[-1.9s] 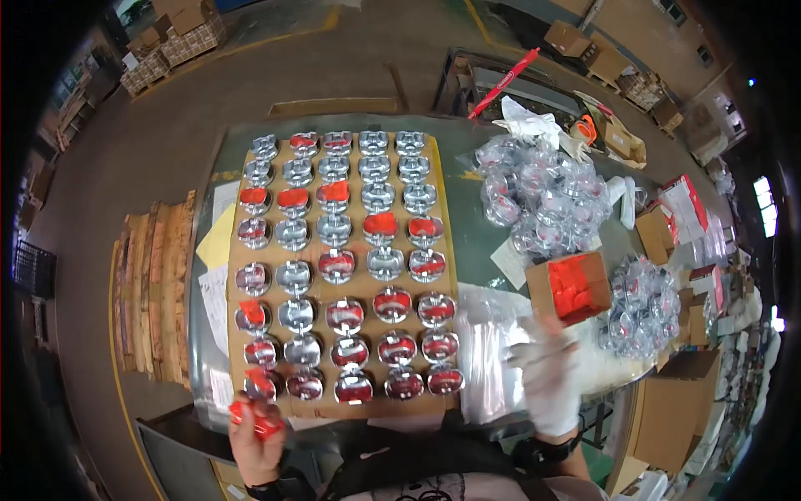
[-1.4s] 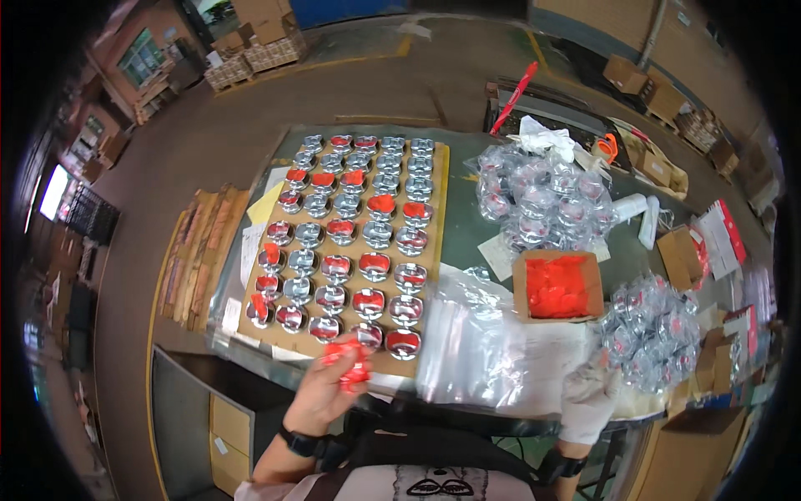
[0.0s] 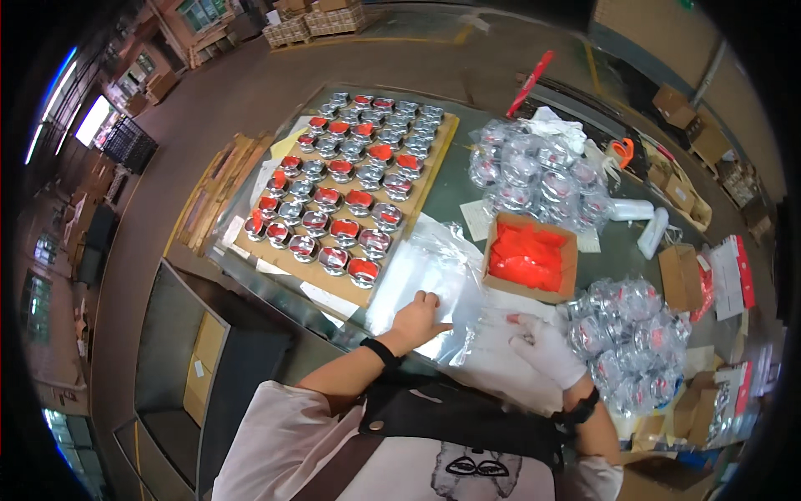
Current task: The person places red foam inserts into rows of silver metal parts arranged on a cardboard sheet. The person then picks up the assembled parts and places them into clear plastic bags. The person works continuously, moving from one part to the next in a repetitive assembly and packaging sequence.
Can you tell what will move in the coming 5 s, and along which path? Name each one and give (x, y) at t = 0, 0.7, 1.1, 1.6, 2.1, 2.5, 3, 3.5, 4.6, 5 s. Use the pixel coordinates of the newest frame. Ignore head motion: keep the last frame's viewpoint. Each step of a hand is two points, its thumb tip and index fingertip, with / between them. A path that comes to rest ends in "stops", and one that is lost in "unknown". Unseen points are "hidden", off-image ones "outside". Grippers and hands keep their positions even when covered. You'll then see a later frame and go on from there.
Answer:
cardboard box of red inserts: (531, 258) (538, 271) stops
silver piston: (363, 272) (363, 272) (363, 272) (359, 273) (371, 273) (371, 292) (367, 282) (365, 277) hidden hidden
clear plastic bag: hidden (430, 301) (425, 306) (257, 285) (358, 285) (369, 288) (365, 279) (363, 274) hidden hidden
clear plastic bag: hidden hidden hidden hidden hidden hidden hidden hidden (413, 291) (266, 284)
left hand: (448, 326)/(433, 305) (415, 303)/(412, 303) (420, 307)/(416, 301) (244, 297)/(248, 295) (370, 305)/(373, 305) (365, 305)/(375, 300) (364, 300)/(364, 295) (346, 280)/(347, 269) (398, 280)/(396, 270) (250, 279)/(255, 279)
right hand: (519, 341)/(515, 320) (575, 290)/(574, 291) (454, 301)/(457, 299) (366, 284)/(372, 287) (360, 294)/(378, 278) (368, 285)/(371, 287) (369, 293)/(372, 277) (377, 282)/(382, 280) (422, 293)/(428, 299) (329, 270)/(340, 271)

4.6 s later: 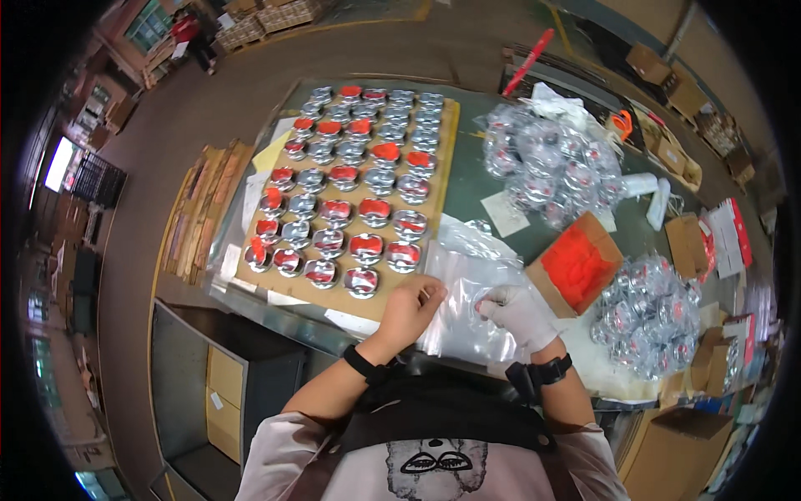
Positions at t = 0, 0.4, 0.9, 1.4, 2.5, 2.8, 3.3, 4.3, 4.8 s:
silver piston: (362, 282) (360, 278) (394, 274) (374, 301) (372, 294) (536, 160) hidden hidden hidden
silver piston: (403, 256) (403, 256) (403, 256) (403, 256) (403, 256) (403, 256) (403, 256) (413, 266) (373, 294)
clear plastic bag: (463, 304) (295, 322) (375, 291) (375, 301) (372, 294) (537, 160) hidden hidden hidden
clear plastic bag: hidden hidden hidden hidden hidden hidden (490, 311) (334, 263) (374, 291)
left hand: (446, 296)/(440, 285) (275, 320)/(280, 318) (391, 297)/(398, 299) (381, 312)/(386, 303) (349, 296)/(349, 283) (411, 298)/(412, 289) (489, 306)/(486, 302) (353, 277)/(352, 279) (378, 310)/(383, 304)
right hand: (474, 307)/(477, 308) (362, 292)/(371, 291) (392, 296)/(405, 285) (377, 300)/(378, 301) (383, 301)/(386, 294) (538, 178)/(541, 173) (550, 218)/(549, 221) (417, 279)/(429, 272) (386, 303)/(391, 299)

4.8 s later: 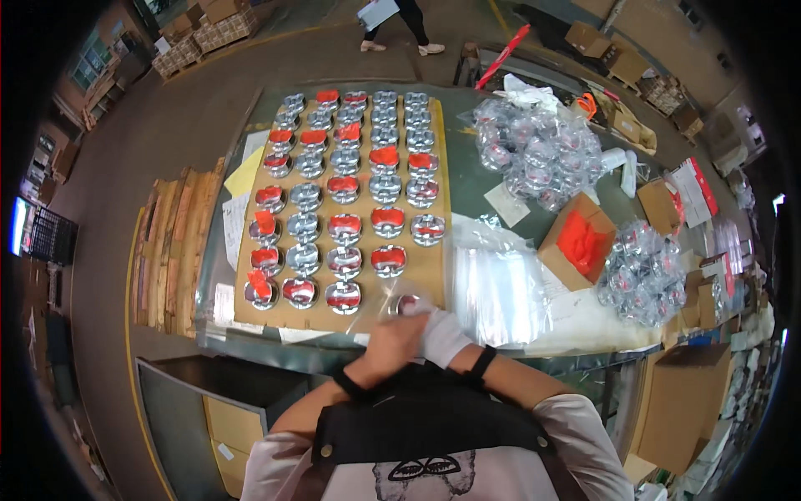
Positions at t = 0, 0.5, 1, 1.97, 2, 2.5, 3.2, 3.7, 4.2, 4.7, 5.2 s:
silver piston: (388, 261) (388, 261) (388, 261) (388, 261) (388, 261) (388, 261) (442, 251) (413, 291) (406, 289) (397, 285) (515, 117)
clear plastic bag: (400, 304) (401, 288) (395, 298) hidden hidden hidden hidden hidden hidden hidden hidden
clear plastic bag: hidden hidden hidden (500, 296) (502, 292) (465, 312) (403, 293) (411, 291) (405, 286) (396, 285) (511, 118)
left hand: (416, 323)/(419, 316) (393, 312)/(391, 296) (399, 330)/(390, 311) (501, 294)/(493, 294) (501, 293)/(493, 293) (469, 322)/(458, 307) (414, 293)/(407, 291) (410, 313)/(410, 302) (400, 308)/(398, 294) (406, 318)/(395, 300) (505, 298)/(494, 295)
right hand: (411, 314)/(414, 309) (408, 310)/(416, 293) (408, 306)/(403, 295) (512, 208)/(512, 201) (516, 231)/(517, 221) (457, 297)/(460, 302) (437, 279)/(446, 263) (411, 299)/(416, 298) (405, 293)/(406, 282) (404, 293)/(404, 289) (508, 131)/(503, 132)

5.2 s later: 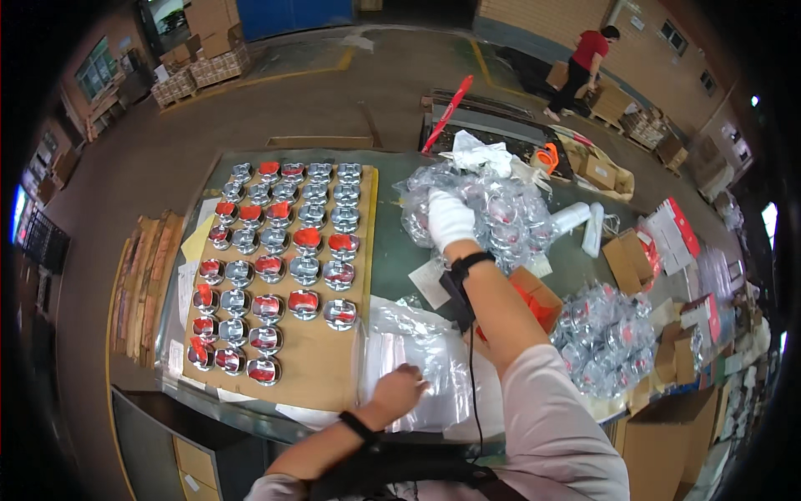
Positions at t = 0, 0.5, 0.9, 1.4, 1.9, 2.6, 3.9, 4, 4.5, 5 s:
silver piston: (340, 313) (340, 313) (340, 313) (340, 313) (340, 319) (311, 368) (311, 367) (325, 361) (310, 369) (312, 370)
clear plastic bag: hidden (423, 381) (342, 377) (256, 368) (330, 369) (308, 369) (318, 366) (323, 358) (308, 368) (311, 370)
left hand: (423, 383)/(414, 378) (423, 386)/(413, 377) (293, 396)/(296, 389) (254, 371)/(257, 373) (321, 369)/(319, 366) (291, 361)/(302, 361) (319, 384)/(315, 361) (324, 371)/(322, 362) (323, 391)/(316, 377) (284, 382)/(277, 365)
right hand: (433, 207)/(430, 207) (440, 379)/(451, 371) (350, 353)/(355, 370) (322, 336)/(333, 342) (337, 331)/(350, 326) (328, 363)/(331, 359) (379, 368)/(374, 345) (347, 371)/(340, 347) (318, 369)/(316, 360) (326, 372)/(330, 366)

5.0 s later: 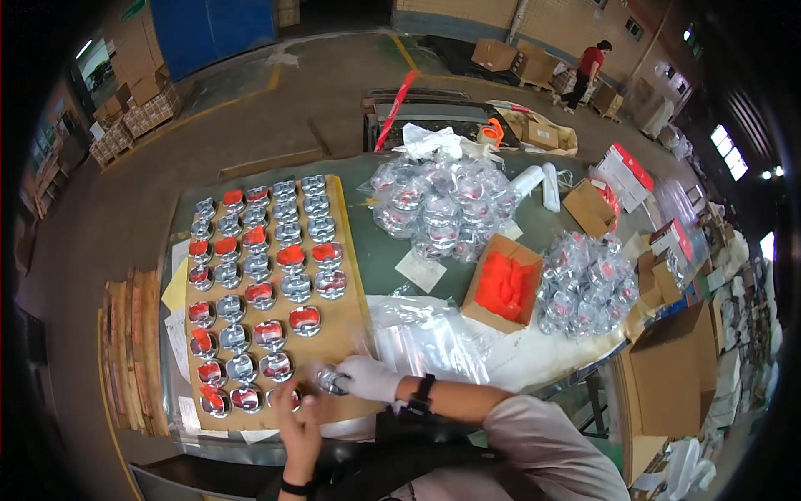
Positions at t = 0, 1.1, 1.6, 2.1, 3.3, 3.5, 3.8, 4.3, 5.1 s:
silver piston: (332, 380) (509, 221) (513, 193) (512, 185) hidden hidden hidden hidden hidden
silver piston: (304, 321) (304, 321) (304, 321) (304, 321) (356, 316) (356, 366) (345, 360) (329, 367) (408, 253)
clear plastic bag: (332, 380) (509, 221) (513, 193) (512, 185) hidden hidden hidden hidden hidden
clear plastic bag: hidden (436, 361) (437, 362) (442, 354) (346, 356) (351, 362) (348, 355) (337, 360) (403, 254)
left hand: (310, 399)/(298, 385) (439, 363)/(426, 367) (436, 370)/(423, 375) (437, 365)/(424, 367) (350, 382)/(347, 379) (354, 371)/(355, 367) (362, 387)/(365, 376) (344, 390)/(336, 387) (431, 365)/(422, 363)
right hand: (345, 379)/(346, 372) (508, 217)/(508, 223) (508, 194)/(509, 191) (453, 346)/(449, 336) (358, 333)/(364, 325) (362, 379)/(364, 364) (353, 366)/(349, 363) (346, 378)/(339, 363) (403, 257)/(404, 246)

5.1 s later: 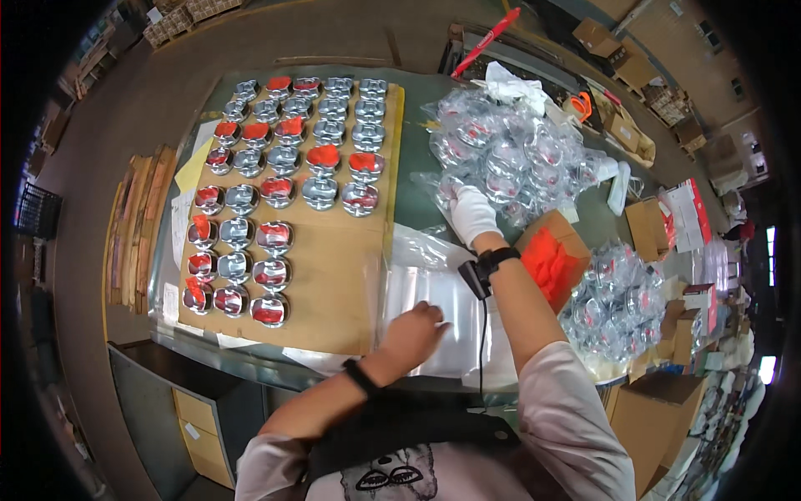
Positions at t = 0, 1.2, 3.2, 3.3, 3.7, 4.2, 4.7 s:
silver piston: (268, 309) (268, 309) (303, 320) (306, 318) (299, 315) (431, 201) hidden
clear plastic bag: hidden (420, 340) (299, 322) (303, 319) (294, 317) (428, 202) hidden
left hand: (437, 324)/(429, 318) (427, 345)/(414, 312) (280, 338)/(284, 330) (291, 342)/(290, 337) (302, 346)/(293, 332) (347, 331)/(347, 325) (447, 312)/(437, 313)
right hand: (446, 196)/(450, 185) (423, 326)/(424, 327) (310, 331)/(317, 315) (310, 328)/(317, 318) (309, 330)/(303, 322) (425, 215)/(437, 195) (485, 301)/(486, 293)

